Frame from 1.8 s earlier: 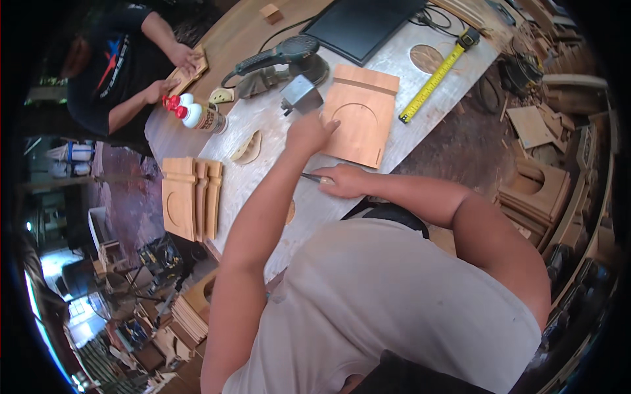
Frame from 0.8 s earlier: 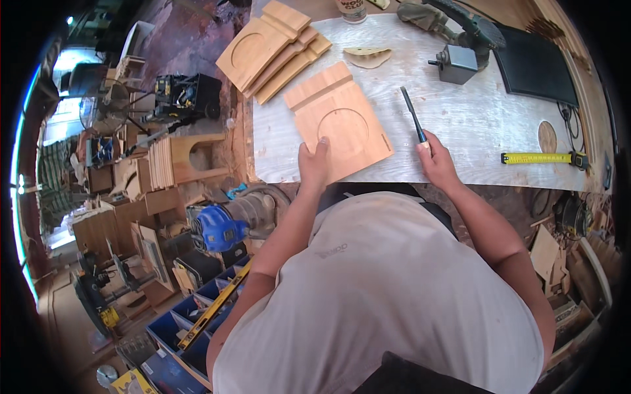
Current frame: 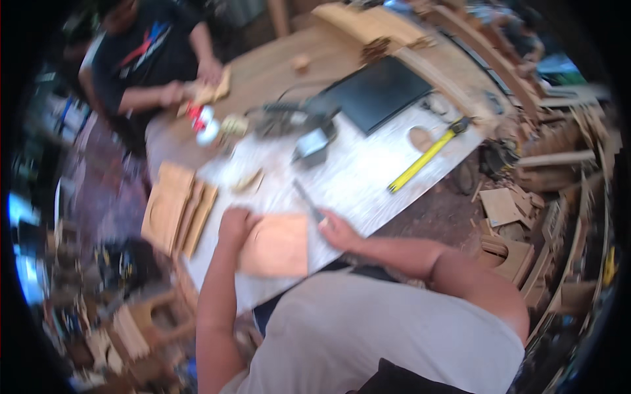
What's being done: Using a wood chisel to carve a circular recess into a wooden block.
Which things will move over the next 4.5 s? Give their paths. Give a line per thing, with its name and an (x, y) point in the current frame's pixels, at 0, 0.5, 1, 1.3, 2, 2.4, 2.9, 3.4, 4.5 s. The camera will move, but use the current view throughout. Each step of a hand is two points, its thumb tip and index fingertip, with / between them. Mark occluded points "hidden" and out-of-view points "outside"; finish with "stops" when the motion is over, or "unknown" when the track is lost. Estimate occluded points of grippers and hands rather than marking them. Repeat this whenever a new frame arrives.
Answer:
wooden block with circular recess and groove: (276, 245) (263, 238) (271, 224) (274, 227) (280, 234) stops
dark metal wood chisel: (314, 210) (330, 195) (322, 203) (306, 224) (298, 231) (296, 232) (300, 229) (297, 229) (291, 236)
left hand: (257, 218)/(247, 212) (246, 216)/(235, 219) (251, 232)/(249, 245) (244, 232)/(233, 232) (235, 218)/(228, 211) (235, 219)/(228, 210) (244, 217)/(236, 207) (237, 214)/(234, 210) (233, 217)/(235, 214)
right hand: (319, 224)/(318, 207) (328, 211)/(325, 198) (325, 217)/(320, 206) (319, 234)/(310, 220) (318, 234)/(300, 227) (316, 235)/(298, 227) (317, 232)/(299, 226) (312, 231)/(295, 225) (314, 239)/(296, 230)

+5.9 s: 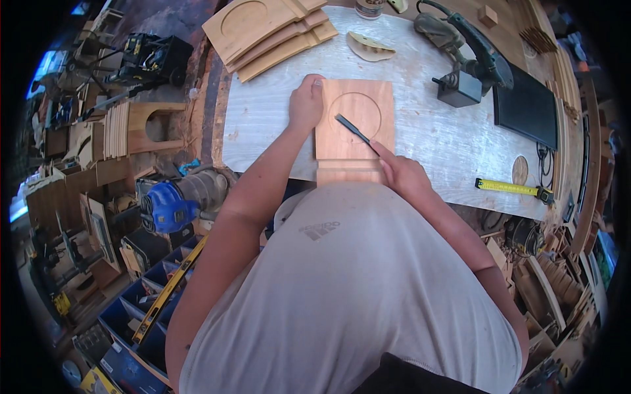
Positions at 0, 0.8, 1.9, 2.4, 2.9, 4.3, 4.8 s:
wooden block with circular recess and groove: (355, 131) (355, 131) (356, 131) (357, 132) (356, 132) (367, 127) (369, 137)
dark metal wood chisel: (367, 141) (368, 140) (373, 129) (377, 128) (379, 128) (374, 157) (377, 172)
left hand: (318, 79)/(322, 77) (317, 78)/(320, 77) (318, 79)/(322, 77) (318, 79)/(322, 77) (318, 79)/(323, 78) (312, 105)/(311, 95) (320, 93)/(323, 85)
right hand: (383, 163)/(376, 140) (383, 158)/(380, 136) (392, 145)/(383, 126) (396, 144)/(387, 124) (395, 141)/(387, 122) (394, 173)/(387, 155) (395, 191)/(387, 174)

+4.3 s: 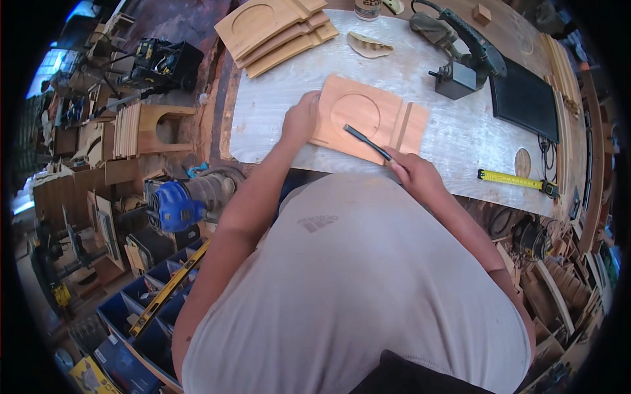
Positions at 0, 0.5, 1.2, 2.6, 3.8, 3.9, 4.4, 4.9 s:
dark metal wood chisel: (376, 148) (378, 162) (377, 162) (378, 160) (370, 154) (370, 155) (371, 157) (374, 157)
left hand: (316, 100)/(316, 92) (323, 89)/(326, 82) (324, 91)/(327, 89) stops
right hand: (395, 163)/(387, 145) (397, 180)/(389, 164) (393, 178)/(386, 163) (392, 176)/(386, 161) stops

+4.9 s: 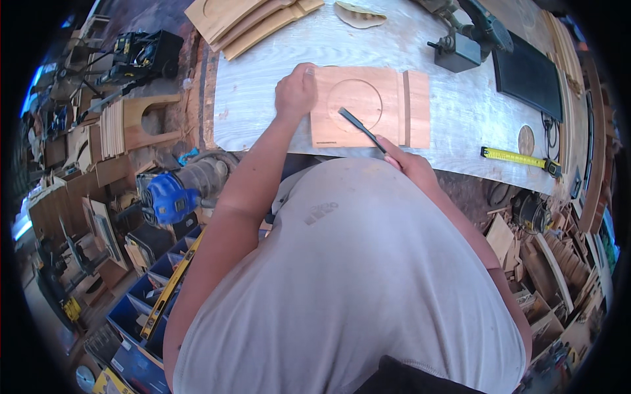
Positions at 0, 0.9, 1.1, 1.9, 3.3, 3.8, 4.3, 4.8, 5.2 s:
wooden block with circular recess and groove: (370, 107) (362, 100) (359, 95) (348, 85) hidden (346, 86) stops
dark metal wood chisel: (371, 136) (380, 110) (383, 115) (378, 129) (369, 130) (368, 130) (372, 132) (368, 129) (364, 121)
left hand: (310, 68)/(314, 65) (324, 73)/(313, 78) (332, 76)/(326, 79) (309, 49)/(294, 34) unknown
right hand: (387, 155)/(381, 136) (399, 128)/(394, 109) (404, 136)/(397, 116) (401, 148)/(389, 131) (394, 160)/(380, 135) (392, 161)/(378, 134) (392, 160)/(379, 134) (389, 156)/(377, 131) (387, 149)/(375, 127)

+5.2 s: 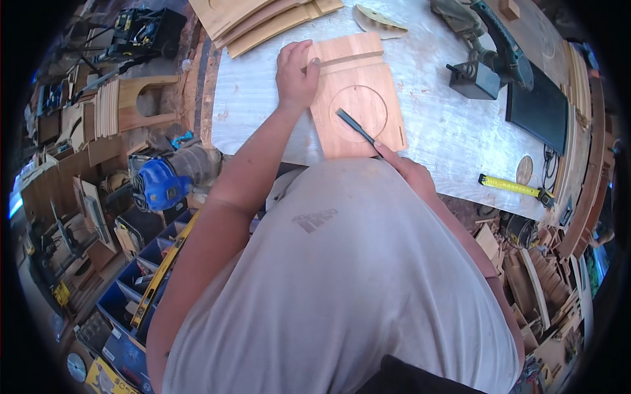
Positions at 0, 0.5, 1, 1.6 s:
dark metal wood chisel: (368, 137) (367, 135) (370, 136) (391, 134)
left hand: (314, 60)/(309, 42) (313, 61)/(308, 43) (313, 61)/(309, 43) (329, 50)/(315, 38)
right hand: (388, 168)/(378, 145) (387, 163)/(378, 142) (386, 161)/(380, 140) (402, 160)/(398, 142)

